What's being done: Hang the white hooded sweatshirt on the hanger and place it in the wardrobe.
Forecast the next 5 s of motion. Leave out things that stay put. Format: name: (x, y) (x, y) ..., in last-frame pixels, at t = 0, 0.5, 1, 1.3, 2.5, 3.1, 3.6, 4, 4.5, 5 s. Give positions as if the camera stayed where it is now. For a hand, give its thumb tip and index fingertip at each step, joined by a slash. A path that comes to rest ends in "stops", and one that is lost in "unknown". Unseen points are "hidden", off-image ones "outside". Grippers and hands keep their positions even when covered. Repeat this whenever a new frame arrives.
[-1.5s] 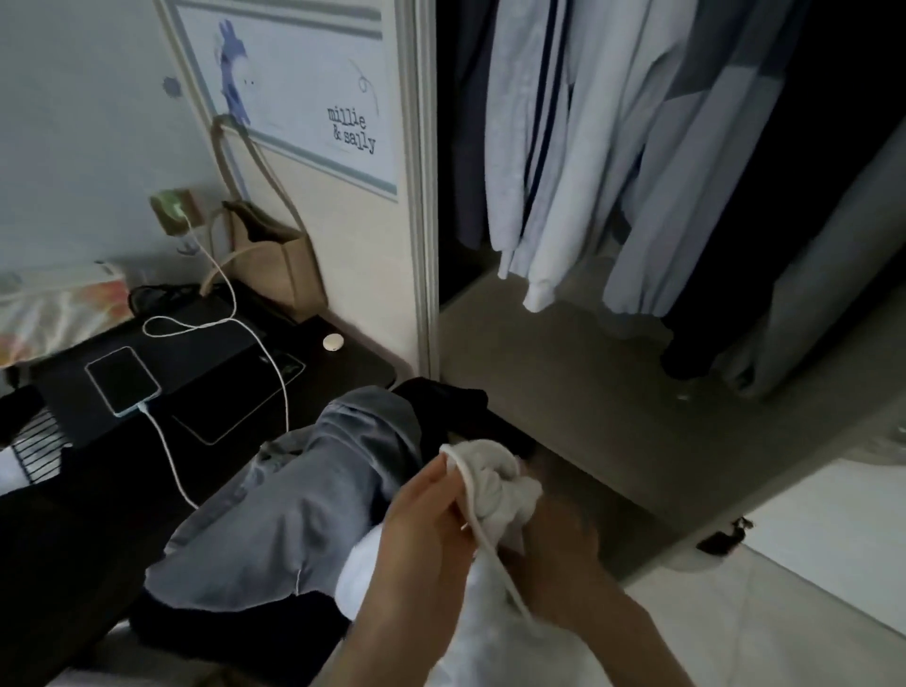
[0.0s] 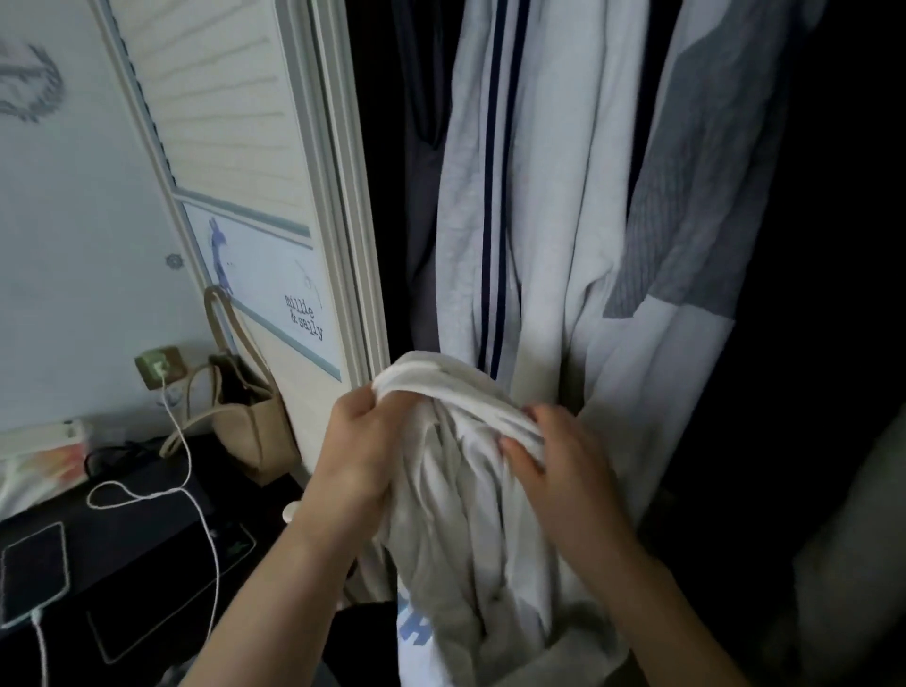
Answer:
white hooded sweatshirt: (467, 531) (382, 332) (321, 181) (338, 164) (332, 144) (349, 233) (371, 389) (349, 449) (393, 467) (478, 479)
white wire hanger: hidden outside outside outside outside outside (541, 3) (508, 291) (468, 327) (518, 347)
left hand: (414, 385)/(433, 400) (305, 277)/(278, 301) outside outside outside/(272, 11) (282, 45)/(279, 99) (313, 174)/(300, 211) (257, 222)/(256, 236) (375, 262)/(375, 262) (485, 283)/(496, 283)
right hand: (502, 436)/(513, 423) (421, 165)/(406, 139) (342, 32)/(352, 41) outside outside outside (869, 110)/(804, 162) (754, 349)/(729, 389) (646, 404)/(629, 452) (611, 464)/(584, 516)

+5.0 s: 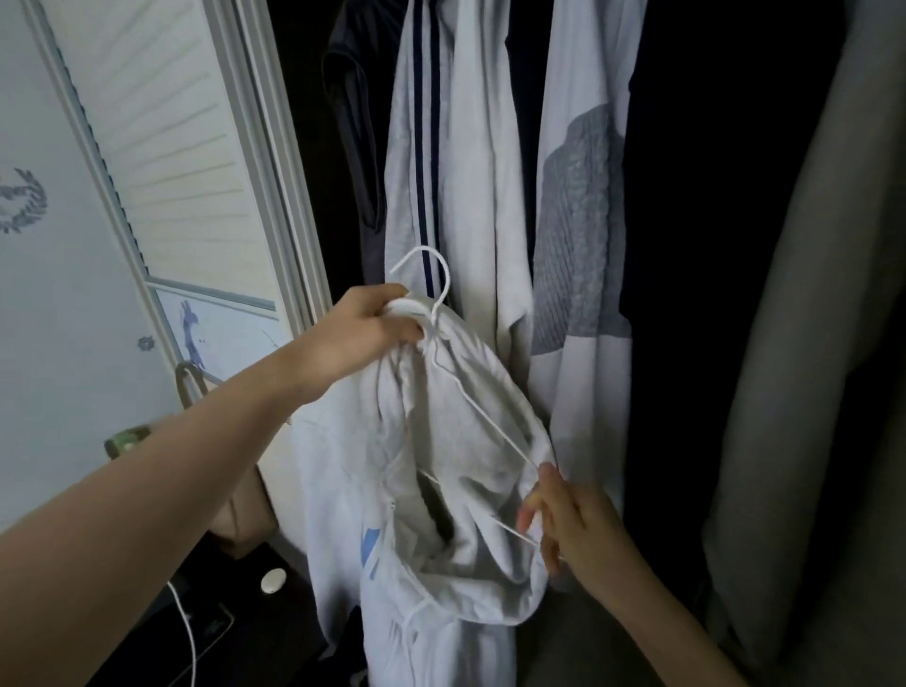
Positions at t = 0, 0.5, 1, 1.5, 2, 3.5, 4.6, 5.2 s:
white hooded sweatshirt: (425, 496) (447, 546) (379, 537) (337, 514) (317, 522) (343, 410) (394, 363) (307, 345)
white wire hanger: (456, 385) (515, 412) (425, 362) (350, 372) (267, 390) (270, 209) (292, 112) (84, 55)
left hand: (416, 336)/(424, 335) (457, 396)/(458, 382) (431, 410)/(356, 427) (355, 370)/(284, 403) (270, 398)/(194, 420) (225, 272)/(181, 305) (281, 180)/(285, 220) (156, 155)/(146, 205)
right hand: (536, 472)/(522, 521) (536, 429)/(557, 486) (452, 412)/(450, 425) (397, 550)/(401, 517) (483, 502)/(463, 484) (456, 245)/(453, 254) (499, 165)/(505, 185) (434, 175)/(471, 210)

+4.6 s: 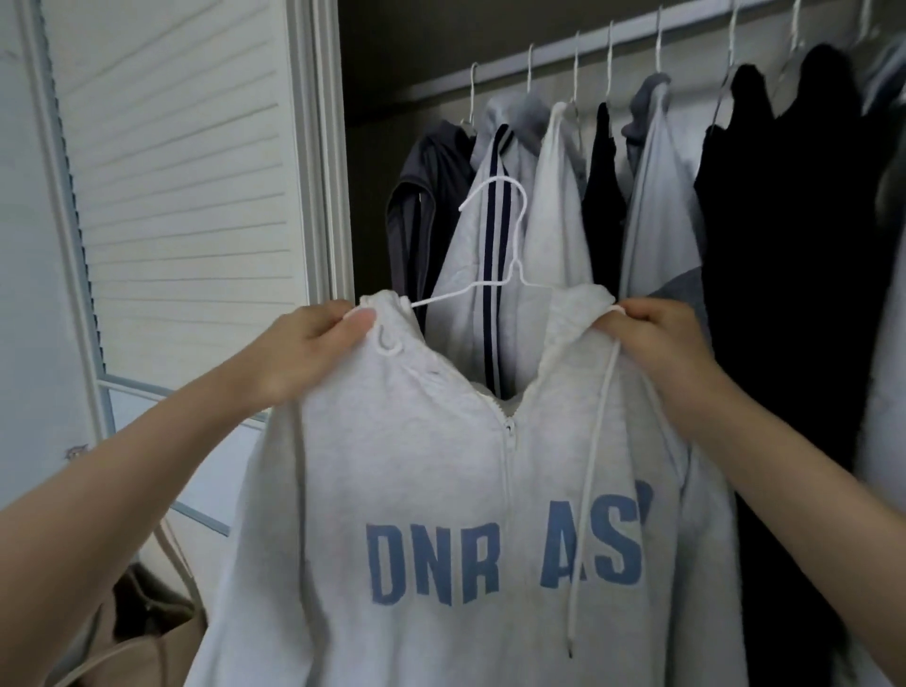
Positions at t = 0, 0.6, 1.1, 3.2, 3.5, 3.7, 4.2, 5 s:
white hooded sweatshirt: (488, 510) (402, 494) (359, 508) (423, 279) (420, 256) (421, 235) (410, 241) (394, 249)
white wire hanger: (512, 283) (364, 243) (349, 270) (437, 35) (424, 57) (422, 56) (433, 118) (420, 127)
left hand: (371, 308)/(364, 347) (255, 281)/(214, 326) (244, 297)/(211, 345) unknown
right hand: (592, 311)/(598, 329) (553, 322)/(564, 349) (493, 314)/(468, 342) (405, 69)/(414, 73) (395, 98)/(404, 99) (400, 104)/(409, 101) (419, 160)/(426, 167) (454, 236)/(452, 218)

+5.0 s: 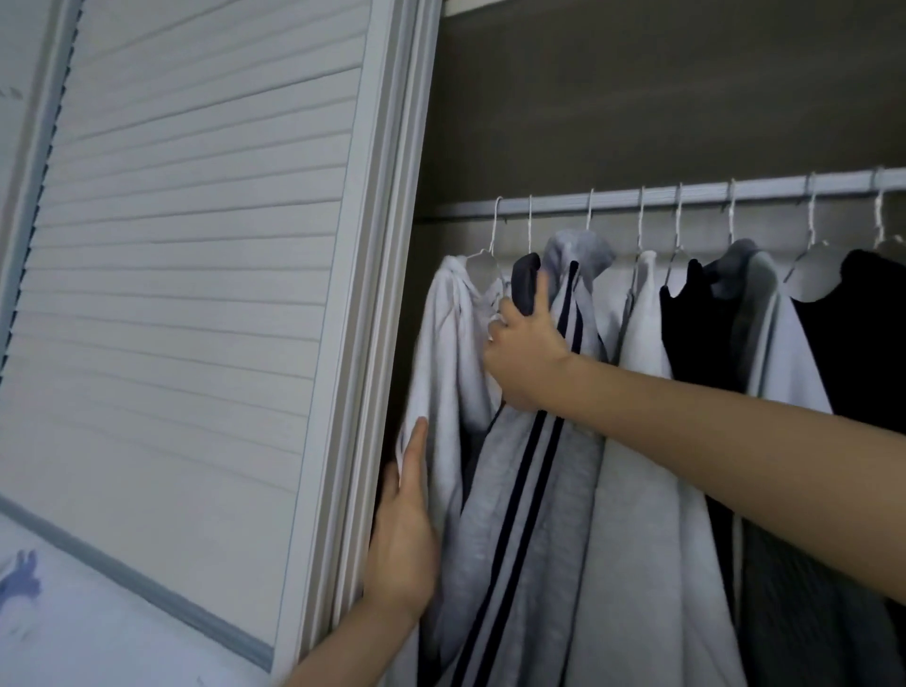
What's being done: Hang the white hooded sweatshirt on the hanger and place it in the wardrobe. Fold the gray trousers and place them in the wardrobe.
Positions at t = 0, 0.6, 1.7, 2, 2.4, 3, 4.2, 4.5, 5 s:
white hooded sweatshirt: (446, 390) (434, 381) (472, 669) (472, 669) (472, 669) (472, 669) hidden hidden hidden
left hand: (411, 505)/(426, 409) (429, 552)/(430, 471) outside unknown
right hand: (508, 374)/(503, 351) (522, 316)/(497, 306) outside unknown

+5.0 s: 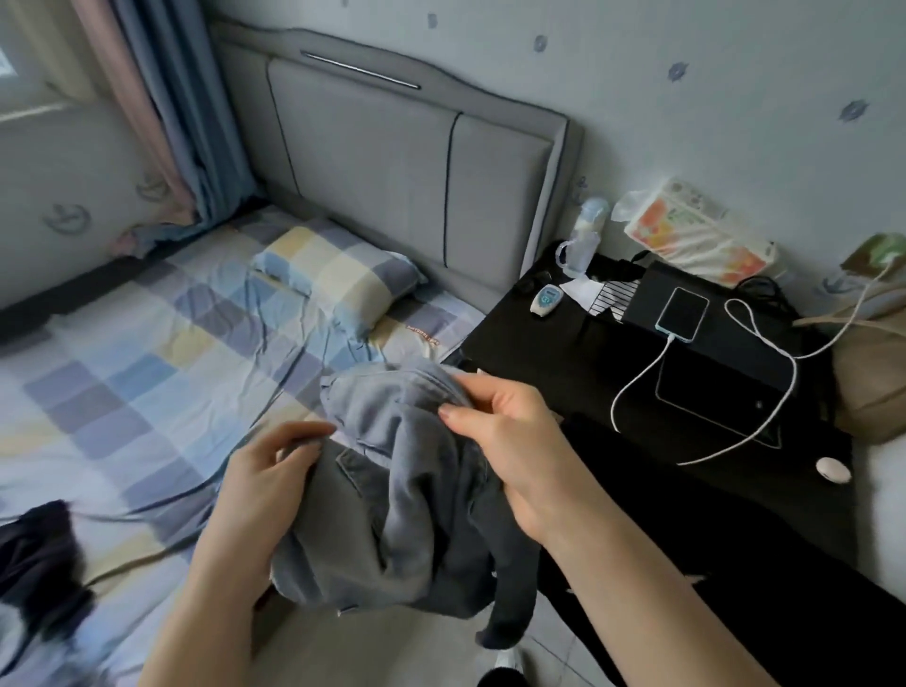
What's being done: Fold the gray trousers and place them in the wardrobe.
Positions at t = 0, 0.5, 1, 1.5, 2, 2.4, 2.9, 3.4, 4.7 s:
gray denim trousers: (396, 496) (195, 561) (121, 507) (200, 395) (167, 416) (157, 404) (192, 399) (198, 394) (177, 396)
left hand: (321, 433)/(341, 421) (63, 511)/(56, 521) (63, 436)/(23, 437) (133, 358)/(122, 348) (30, 372)/(38, 350) (42, 316)/outside (101, 401)/(51, 398) outside outside
right hand: (441, 411)/(416, 388) (150, 530)/(85, 524) (44, 382)/(14, 389) (176, 316)/(162, 329) (94, 276)/(106, 301) outside (16, 226)/(13, 232) (53, 218)/(67, 214) (160, 202)/(165, 200)

